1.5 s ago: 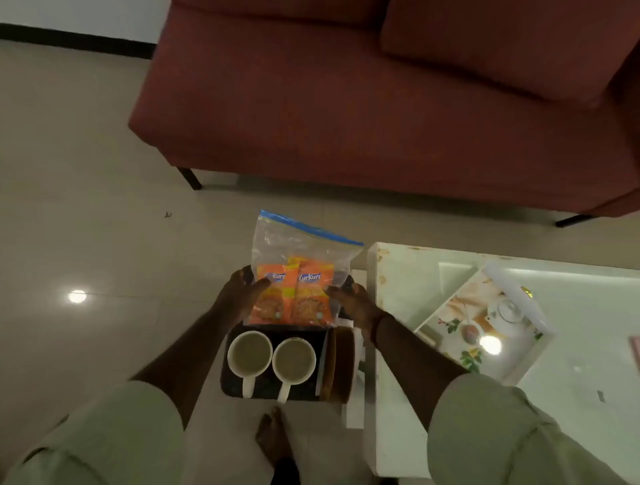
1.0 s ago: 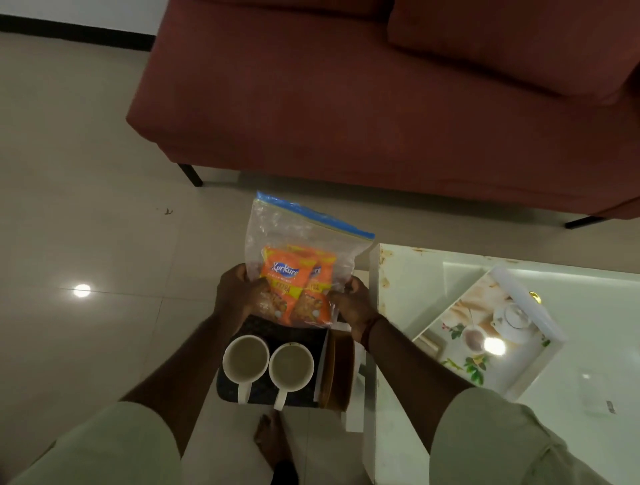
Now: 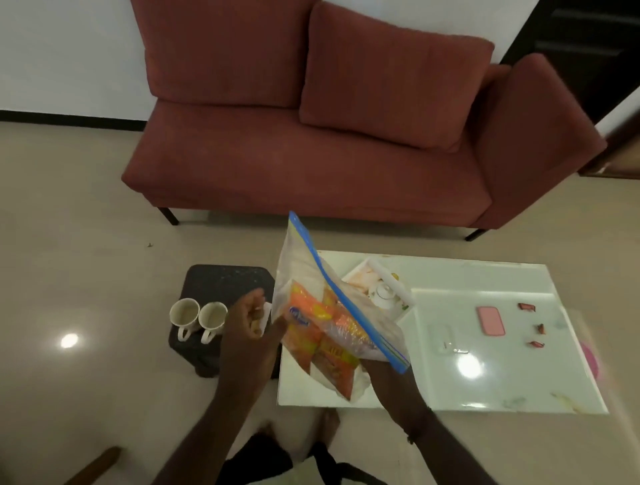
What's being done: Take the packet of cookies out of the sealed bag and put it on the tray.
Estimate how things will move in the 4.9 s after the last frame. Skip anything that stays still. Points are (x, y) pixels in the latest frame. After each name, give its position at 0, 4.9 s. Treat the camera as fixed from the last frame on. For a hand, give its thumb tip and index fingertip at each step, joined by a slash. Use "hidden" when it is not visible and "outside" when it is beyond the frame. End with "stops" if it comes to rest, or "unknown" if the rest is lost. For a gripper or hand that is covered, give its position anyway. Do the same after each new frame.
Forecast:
clear zip bag with blue seal: (330, 312) (391, 354)
left hand: (292, 311)/(266, 290) (347, 359)/(356, 346)
right hand: (362, 353)/(358, 342) (612, 320)/(568, 274)

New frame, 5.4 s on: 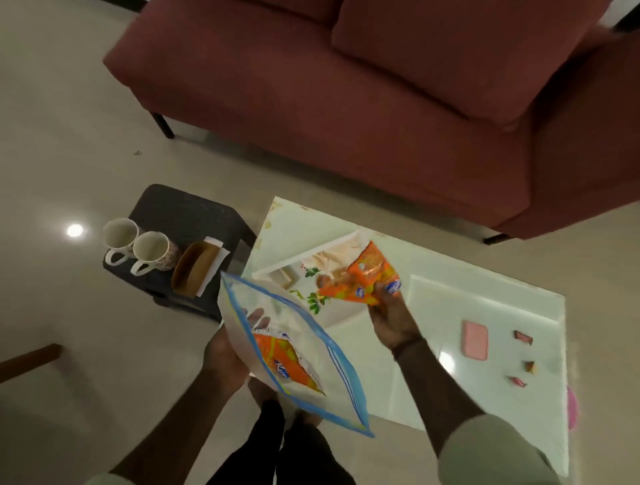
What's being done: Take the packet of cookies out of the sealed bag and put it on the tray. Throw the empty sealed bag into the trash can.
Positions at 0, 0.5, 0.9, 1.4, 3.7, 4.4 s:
clear zip bag with blue seal: (292, 350) (296, 332) (316, 342) (345, 364) outside outside
orange Kurkure snack packet: (373, 272) (346, 285) stops
orange Kurkure snack packet: (285, 360) (284, 349) (316, 352) (338, 381) (319, 305) (319, 305)
orange Kurkure snack packet: (345, 289) (321, 306) stops
left hand: (233, 318)/(255, 311) (248, 303)/(257, 301) (271, 307)/(286, 302) (288, 332)/(315, 324) outside outside
right hand: (372, 287)/(371, 276) (345, 286)/(365, 283) (424, 365)/(398, 347) (372, 410)/(361, 384) outside outside

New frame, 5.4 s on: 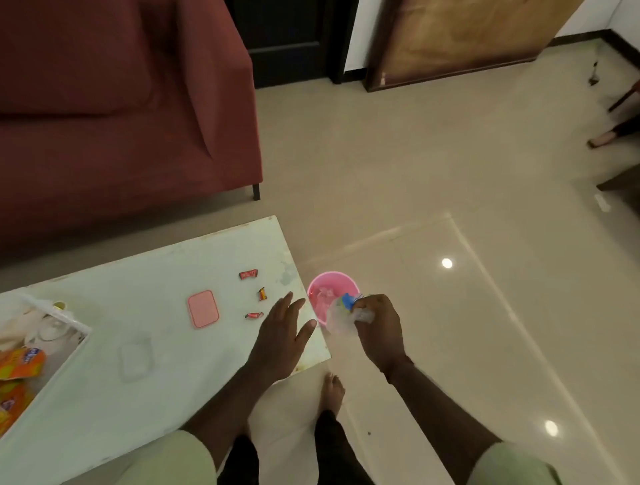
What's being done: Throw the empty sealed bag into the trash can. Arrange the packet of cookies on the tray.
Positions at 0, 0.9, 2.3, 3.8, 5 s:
clear zip bag with blue seal: (345, 312) (329, 287) hidden hidden hidden
orange Kurkure snack packet: (20, 363) (20, 363) (20, 363) (20, 363) (5, 349)
left hand: (311, 320)/(301, 300) (328, 309)/(315, 291) (223, 369)/(189, 345) outside outside
right hand: (359, 319)/(354, 313) (336, 319)/(332, 306) (286, 333)/(299, 291) outside (28, 350)/(28, 348)

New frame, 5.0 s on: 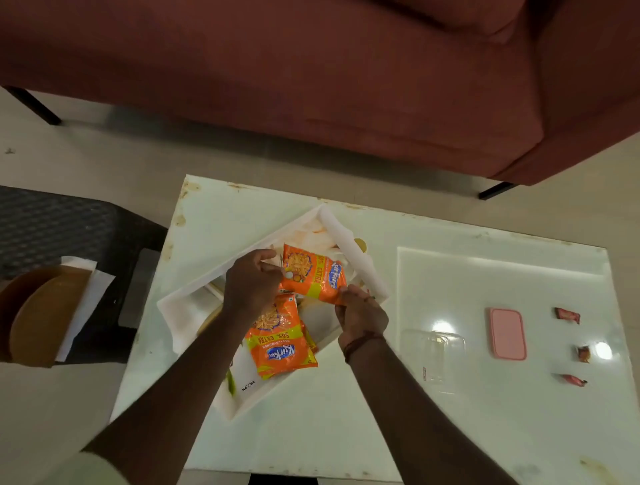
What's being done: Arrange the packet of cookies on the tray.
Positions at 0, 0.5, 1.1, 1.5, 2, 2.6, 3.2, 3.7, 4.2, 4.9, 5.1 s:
orange Kurkure snack packet: (313, 274) (302, 244) (310, 250) (323, 226) stops
orange Kurkure snack packet: (277, 337) (277, 337) (277, 337) (277, 337) (277, 337) (294, 340) (265, 381) (267, 373) (358, 296) (360, 253) (360, 257)
left hand: (286, 269)/(276, 255) (270, 260)/(262, 244) (292, 272)/(286, 265) (309, 250)/(305, 244) (313, 264)/(307, 238) (295, 304)/(292, 287) (291, 323)/(295, 323) (250, 381)/(249, 369) (334, 320)/(307, 293) (355, 301)/(333, 272) (310, 314)/(309, 285)
right hand: (337, 290)/(341, 288) (331, 228)/(331, 239) (345, 218)/(331, 206) (333, 245)/(341, 225) (313, 269)/(331, 238) (298, 384)/(312, 397) (280, 377)/(286, 394) (268, 383)/(268, 390) (370, 275)/(355, 273) (339, 287)/(339, 262) (338, 298)/(342, 266)

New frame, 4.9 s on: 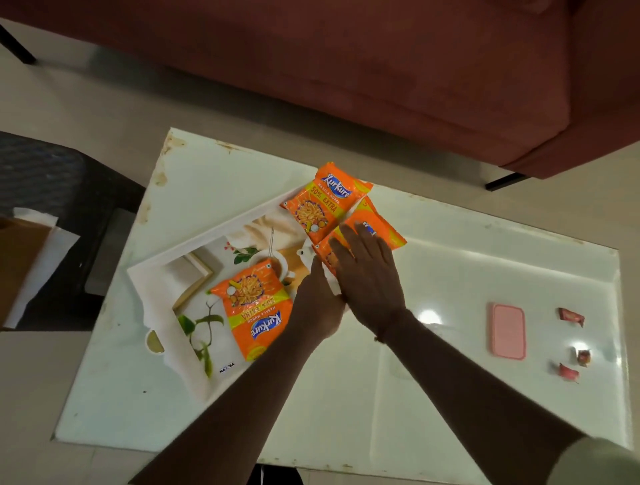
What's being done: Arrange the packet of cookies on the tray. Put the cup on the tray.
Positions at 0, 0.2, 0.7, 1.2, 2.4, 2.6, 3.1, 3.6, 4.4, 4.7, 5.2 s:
orange Kurkure snack packet: (362, 232) (361, 237) (367, 247) stops
orange Kurkure snack packet: (255, 308) (255, 308) (252, 312) (258, 286) (316, 228) (317, 234) stops
left hand: (351, 285)/(329, 251) (300, 296)/(301, 263) (258, 292)/(248, 263) (238, 288)/(237, 278) (307, 290)/(306, 250) (278, 312)/(276, 275) (110, 354)/(84, 309) outside outside outside outside
right hand: (334, 268)/(337, 241) (332, 281)/(339, 246) (252, 353)/(284, 338) (288, 305)/(294, 303) (314, 284)/(316, 245) (302, 312)/(308, 269) (164, 334)/(197, 273) outside/(44, 292) outside outside outside

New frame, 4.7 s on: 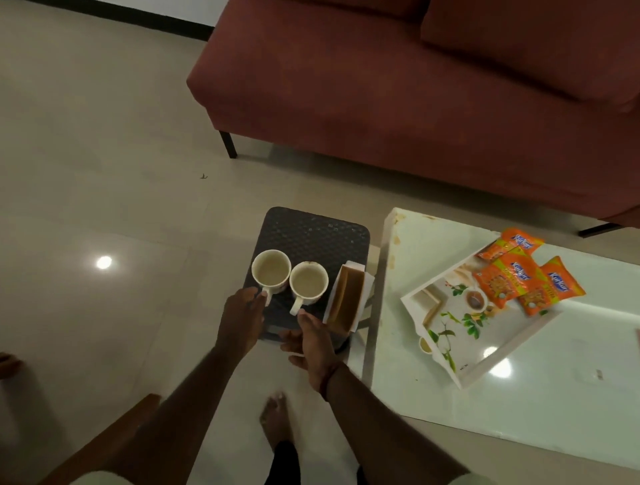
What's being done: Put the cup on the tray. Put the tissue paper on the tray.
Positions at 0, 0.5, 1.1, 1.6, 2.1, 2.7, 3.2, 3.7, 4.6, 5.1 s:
white floral mug: (271, 269) (270, 269) (354, 249) (485, 284) stops
white floral mug: (309, 281) (308, 279) (421, 264) (525, 320) (512, 319) stops
brown wooden napkin holder: (346, 299) (346, 299) (346, 299) (346, 299) (346, 299) (346, 299) (346, 299) (350, 289) (374, 295) (445, 321)
left hand: (263, 292)/(262, 302) (266, 291)/(270, 307) (347, 281)/(353, 301) (467, 298)/(466, 313) (469, 290)/(466, 304) (457, 287)/(447, 273) (345, 297)/(329, 281) (355, 323)/(341, 300) (366, 309)/(351, 282) (430, 304)/(434, 289)
right hand: (300, 310)/(293, 311) (297, 302)/(285, 312) (412, 293)/(401, 306) (510, 337)/(502, 345) (492, 331)/(482, 333) (489, 327)/(491, 334) (374, 289)/(377, 284) (353, 285)/(365, 279) (404, 296)/(402, 278) (461, 347)/(477, 336)

